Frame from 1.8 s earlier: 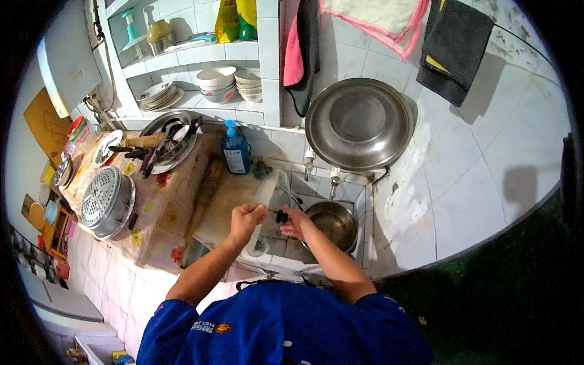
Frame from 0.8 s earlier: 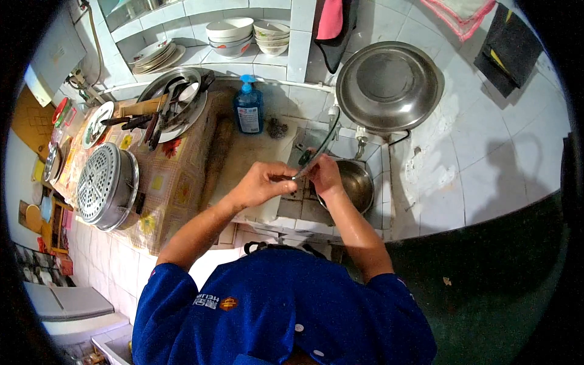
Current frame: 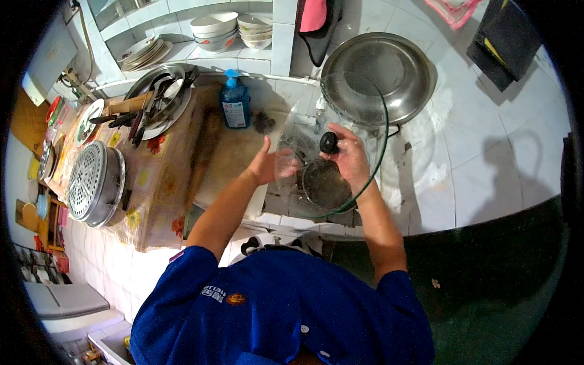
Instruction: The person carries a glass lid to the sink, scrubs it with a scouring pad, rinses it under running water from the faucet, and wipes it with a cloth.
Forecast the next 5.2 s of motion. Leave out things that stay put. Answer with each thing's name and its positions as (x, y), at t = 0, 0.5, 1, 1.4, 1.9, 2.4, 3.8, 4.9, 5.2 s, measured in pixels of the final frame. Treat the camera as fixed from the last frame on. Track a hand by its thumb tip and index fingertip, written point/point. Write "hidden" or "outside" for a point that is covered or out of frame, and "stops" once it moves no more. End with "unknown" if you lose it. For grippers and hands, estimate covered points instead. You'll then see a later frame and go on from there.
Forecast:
glass lid with black knob: (332, 143) (326, 133) (302, 128) (295, 134) (293, 133) (298, 131) (288, 121) (305, 100) (303, 110)
white cloth with pink trim: (453, 10) (453, 10) (453, 10) outside outside (276, 166) (347, 117) (326, 151) (322, 157)
left hand: (272, 138)/(288, 150) (278, 143)/(287, 134) (260, 136)/(265, 126) (253, 145)/(260, 136) (252, 147)/(258, 136) (258, 152)/(261, 140) (242, 144)/(247, 131) (268, 150)/(267, 123) (272, 155)/(255, 114)
right hand: (341, 140)/(329, 126) (339, 134)/(330, 127) (377, 131)/(377, 126) outside outside (273, 207)/(262, 180) (343, 111)/(347, 105) (337, 139)/(334, 135) (333, 147)/(330, 141)

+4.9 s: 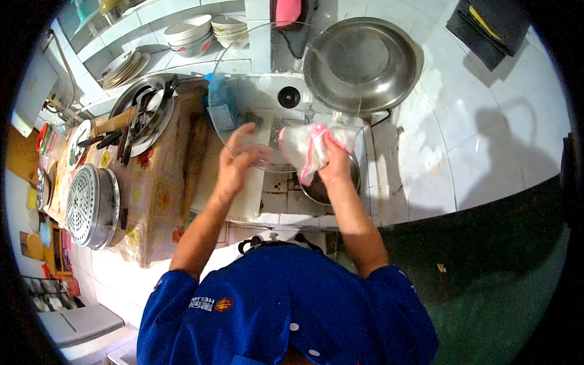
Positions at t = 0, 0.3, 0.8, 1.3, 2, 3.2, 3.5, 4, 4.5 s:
glass lid with black knob: (287, 97) (286, 107) (293, 102) (290, 103) (288, 113) (293, 122) (291, 123) (288, 122) (280, 120)
white cloth with pink trim: (315, 146) (311, 153) (312, 150) (317, 148) (313, 156) (290, 110) (292, 120) (299, 100) (277, 123)
left hand: (255, 153)/(252, 125) (259, 158)/(238, 117) (262, 151)/(253, 113) (248, 143)/(244, 104) (271, 165)/(254, 128) (272, 176)/(268, 138) (268, 175)/(260, 137) (268, 177)/(257, 136) (272, 178)/(262, 139)
right hand: (326, 133)/(322, 128) (322, 141)/(319, 135) (326, 138)/(320, 133) (326, 138)/(321, 133) (326, 144)/(321, 137) (262, 116)/(279, 77) (270, 120)/(289, 88) (290, 94)/(308, 69) (263, 138)/(256, 107)

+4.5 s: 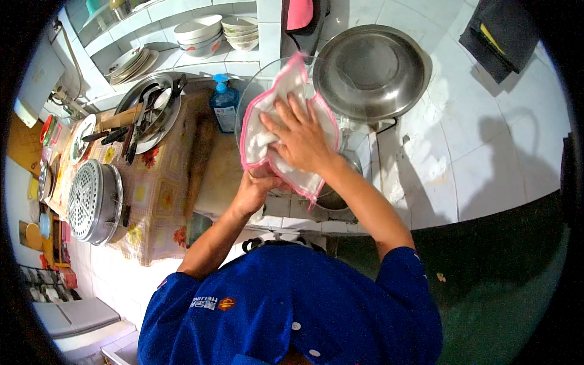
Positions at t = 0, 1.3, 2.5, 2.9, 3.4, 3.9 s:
glass lid with black knob: (288, 125) (293, 120) (298, 134) (316, 143) (301, 119) (306, 126)
white cloth with pink trim: (285, 128) (343, 146) (369, 141) (352, 117) (340, 177) (350, 164)
left hand: (279, 183)/(269, 143) (261, 175)/(256, 130) (249, 180)/(261, 140) (262, 187)/(274, 145) (280, 179)/(265, 138) (249, 137)/(246, 117)
right hand: (271, 142)/(265, 111) (351, 130)/(343, 126) (394, 112)/(375, 93) (377, 85)/(345, 69) (368, 162)/(343, 146) (358, 151)/(345, 129)

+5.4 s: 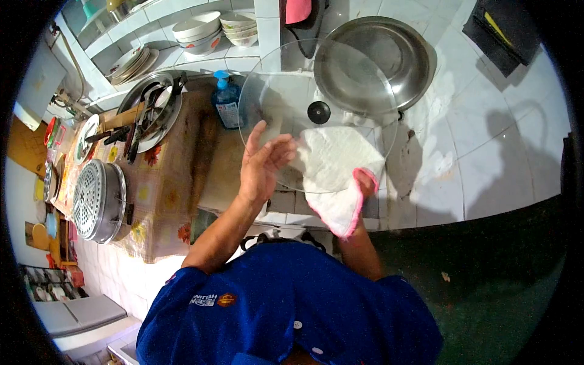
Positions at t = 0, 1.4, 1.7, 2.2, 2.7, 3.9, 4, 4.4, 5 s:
glass lid with black knob: (318, 114) (321, 112) (312, 120) (265, 97) (268, 98) (276, 115) (272, 116) (285, 130) (270, 120)
white cloth with pink trim: (338, 173) (346, 168) (337, 172) (299, 158) (307, 158) (269, 168) (292, 162) (303, 108) (330, 122)
left hand: (271, 144)/(268, 125) (249, 113)/(275, 109) (198, 94)/(218, 86) (236, 100)/(247, 88) (224, 117)/(253, 112) (247, 153)/(246, 132) (241, 158)/(239, 133) (253, 175)/(252, 140) (239, 175)/(235, 137)
right hand: (361, 169)/(337, 151) (379, 159)/(351, 141) (371, 159)/(342, 142) (326, 145)/(296, 129) (329, 143)/(301, 131) (263, 206)/(264, 154) (282, 196)/(287, 143) (271, 122)/(277, 78) (321, 99)/(328, 91)

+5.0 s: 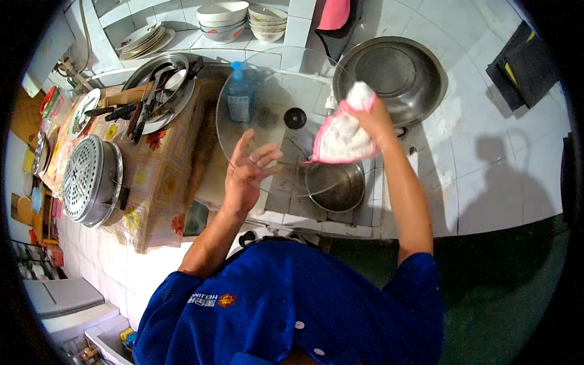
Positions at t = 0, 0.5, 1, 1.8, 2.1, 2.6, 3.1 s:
glass lid with black knob: (293, 120) (304, 108) (304, 128) (281, 113) (287, 108) (300, 132) (312, 139)
white cloth with pink trim: (347, 130) (316, 172) (346, 164) (311, 166) (309, 164) (352, 139) (285, 118)
left hand: (257, 171)/(255, 131) (261, 153)/(254, 110) (245, 150)/(256, 109) (270, 161)/(287, 144) (268, 167)/(265, 137) (247, 176)/(261, 152) (269, 179)/(278, 151)
right hand: (343, 107)/(349, 100) (338, 153)/(334, 146) (360, 141)/(353, 136) (335, 145)/(330, 138) (332, 148)/(327, 140) (406, 116)/(383, 107) (266, 152)/(252, 118)

